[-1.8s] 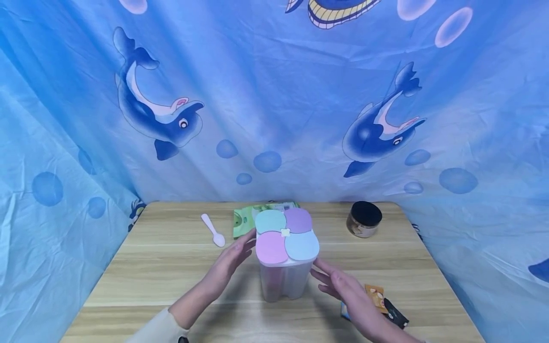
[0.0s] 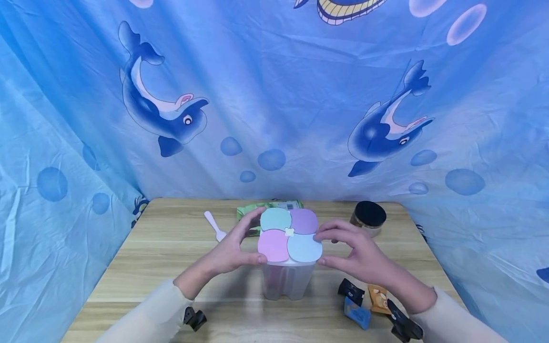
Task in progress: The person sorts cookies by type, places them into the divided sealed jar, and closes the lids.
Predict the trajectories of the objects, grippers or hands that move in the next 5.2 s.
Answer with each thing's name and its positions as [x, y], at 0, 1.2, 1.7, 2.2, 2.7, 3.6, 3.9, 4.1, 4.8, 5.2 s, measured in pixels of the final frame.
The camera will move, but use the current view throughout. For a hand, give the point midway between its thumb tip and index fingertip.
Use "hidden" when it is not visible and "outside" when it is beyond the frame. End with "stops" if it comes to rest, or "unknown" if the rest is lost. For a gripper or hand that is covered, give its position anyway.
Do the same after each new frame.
left hand: [260, 232] [263, 233] [262, 233] [267, 232] [283, 235] [288, 238] stops
right hand: [312, 253] [313, 235] [306, 220] [304, 218] [304, 218] [321, 225] [337, 244] [342, 261] [343, 284] [343, 290]

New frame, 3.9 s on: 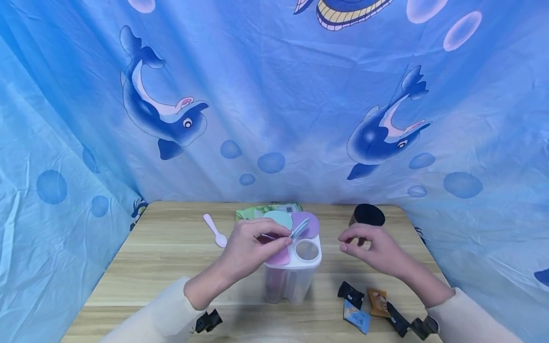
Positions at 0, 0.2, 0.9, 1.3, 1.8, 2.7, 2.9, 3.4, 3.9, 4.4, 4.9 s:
black cookie packet: [351, 294] [351, 294] [351, 294] [350, 292] [349, 291] [349, 262] [346, 253] [336, 234] [311, 242] [306, 249] [306, 253]
right hand: [337, 246] [341, 263] [343, 286] [342, 293] [341, 291] [344, 260] [344, 252] [337, 233] [314, 239] [309, 249] [298, 254]

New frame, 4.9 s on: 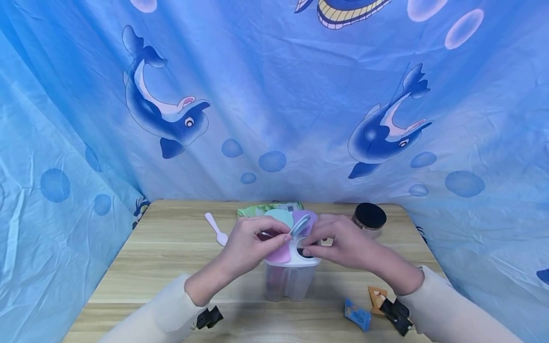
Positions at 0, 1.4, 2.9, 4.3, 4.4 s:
orange cookie packet: [377, 299] [377, 299] [378, 300] [358, 250] [353, 245]
right hand: [299, 253] [365, 264] [368, 295] [359, 243] [355, 239]

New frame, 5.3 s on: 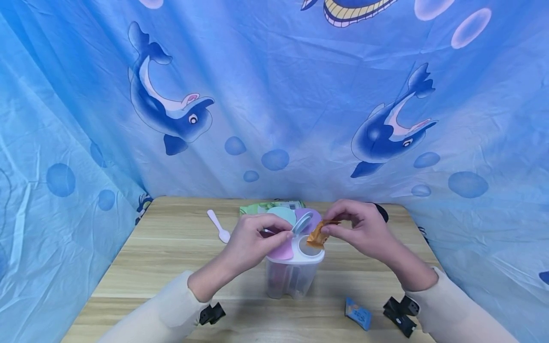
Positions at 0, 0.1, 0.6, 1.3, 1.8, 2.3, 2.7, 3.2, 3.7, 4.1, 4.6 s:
orange cookie packet: [319, 234] [314, 232] [309, 243] [305, 247] [306, 249] hidden hidden hidden hidden hidden hidden
right hand: [322, 228] [320, 229] [311, 239] [300, 252] [301, 254] [310, 247] [338, 249] [364, 276] [392, 298] [396, 311] [395, 317]

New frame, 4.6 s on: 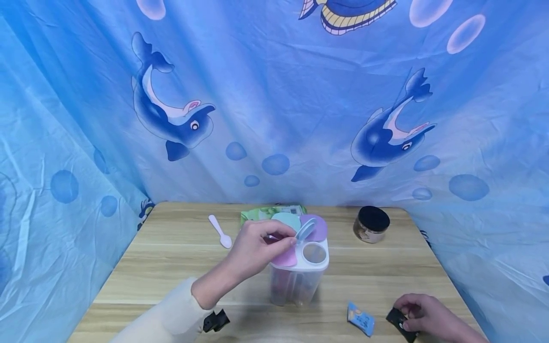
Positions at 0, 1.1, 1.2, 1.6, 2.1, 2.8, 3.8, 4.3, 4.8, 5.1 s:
black cookie packet: [401, 324] [399, 305] [397, 299] [378, 269] [344, 238] [314, 244] hidden hidden hidden hidden
right hand: [398, 322] [393, 301] [391, 294] [374, 263] [350, 236] [321, 246] [315, 252] [345, 257] [354, 286] [354, 300]

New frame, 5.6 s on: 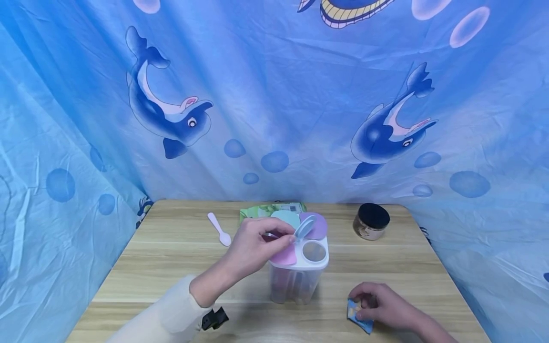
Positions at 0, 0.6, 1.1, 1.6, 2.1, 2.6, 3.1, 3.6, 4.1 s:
blue cookie packet: [359, 316] [359, 316] [354, 292] [349, 254] [328, 239] [311, 248] [306, 252] hidden hidden
right hand: [350, 309] [347, 309] [349, 287] [353, 253] [340, 239] [316, 247] [305, 257] [314, 228] [309, 219]

